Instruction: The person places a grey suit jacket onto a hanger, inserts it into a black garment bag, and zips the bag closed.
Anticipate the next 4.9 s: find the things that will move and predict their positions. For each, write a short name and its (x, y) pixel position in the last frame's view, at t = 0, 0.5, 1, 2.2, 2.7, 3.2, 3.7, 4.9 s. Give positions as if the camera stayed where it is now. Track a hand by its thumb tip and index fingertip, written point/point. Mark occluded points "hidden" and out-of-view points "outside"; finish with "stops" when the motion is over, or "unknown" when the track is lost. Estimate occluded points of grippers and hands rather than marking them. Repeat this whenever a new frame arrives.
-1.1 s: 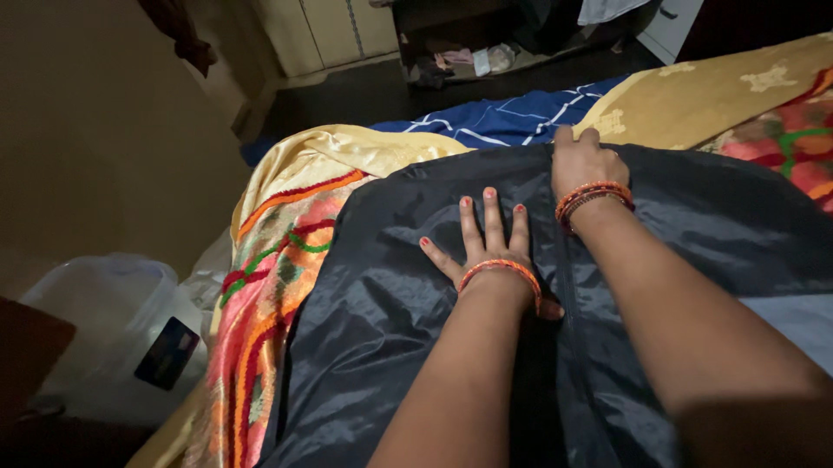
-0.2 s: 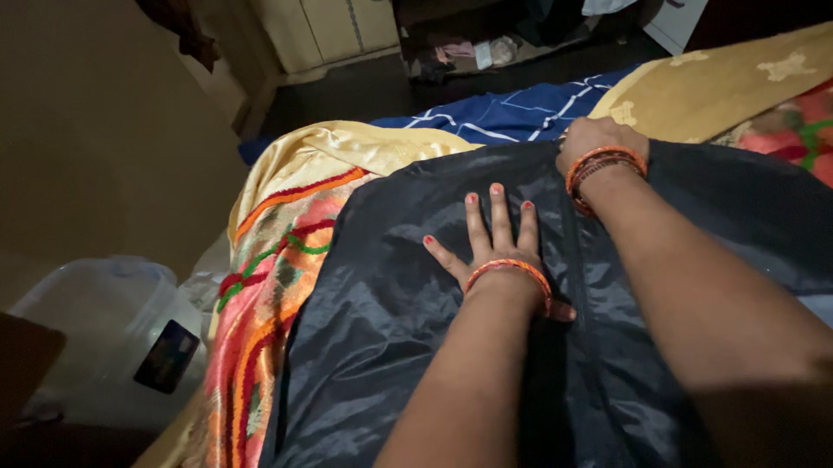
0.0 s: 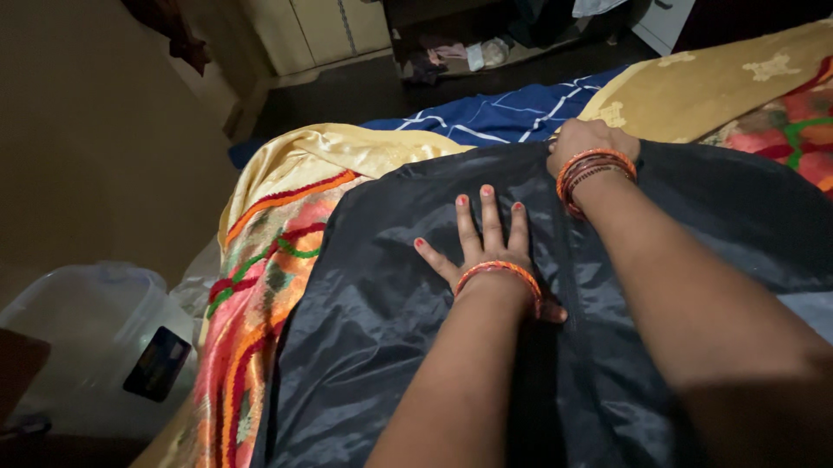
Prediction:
black garment bag: (566, 331) (554, 322) (553, 319) (560, 319) (565, 326) (564, 310) (553, 308) (594, 443)
left hand: (571, 326)/(515, 203) (564, 329)/(514, 200) (564, 328)/(518, 189) (564, 327)/(520, 186) unknown
right hand: (556, 150)/(570, 149) (550, 148)/(566, 145) (559, 144)/(568, 140) (550, 142)/(564, 137) (542, 145)/(561, 135) (537, 142)/(543, 123) (535, 180)/(554, 148) outside/(606, 415)

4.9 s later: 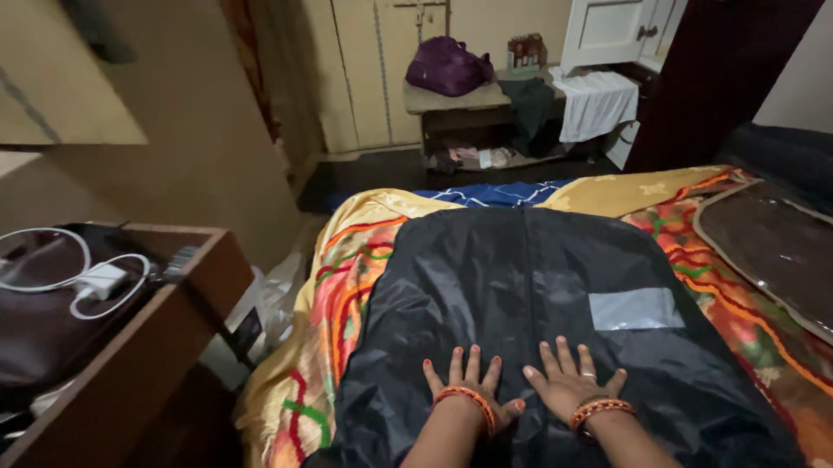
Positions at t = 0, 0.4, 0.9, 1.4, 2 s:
black garment bag: (534, 341) (537, 356) (538, 369) (537, 400) (540, 450)
left hand: (525, 404)/(496, 360) outside/(494, 418) outside outside outside
right hand: (525, 373)/(546, 345) (529, 455)/(558, 391) outside outside outside

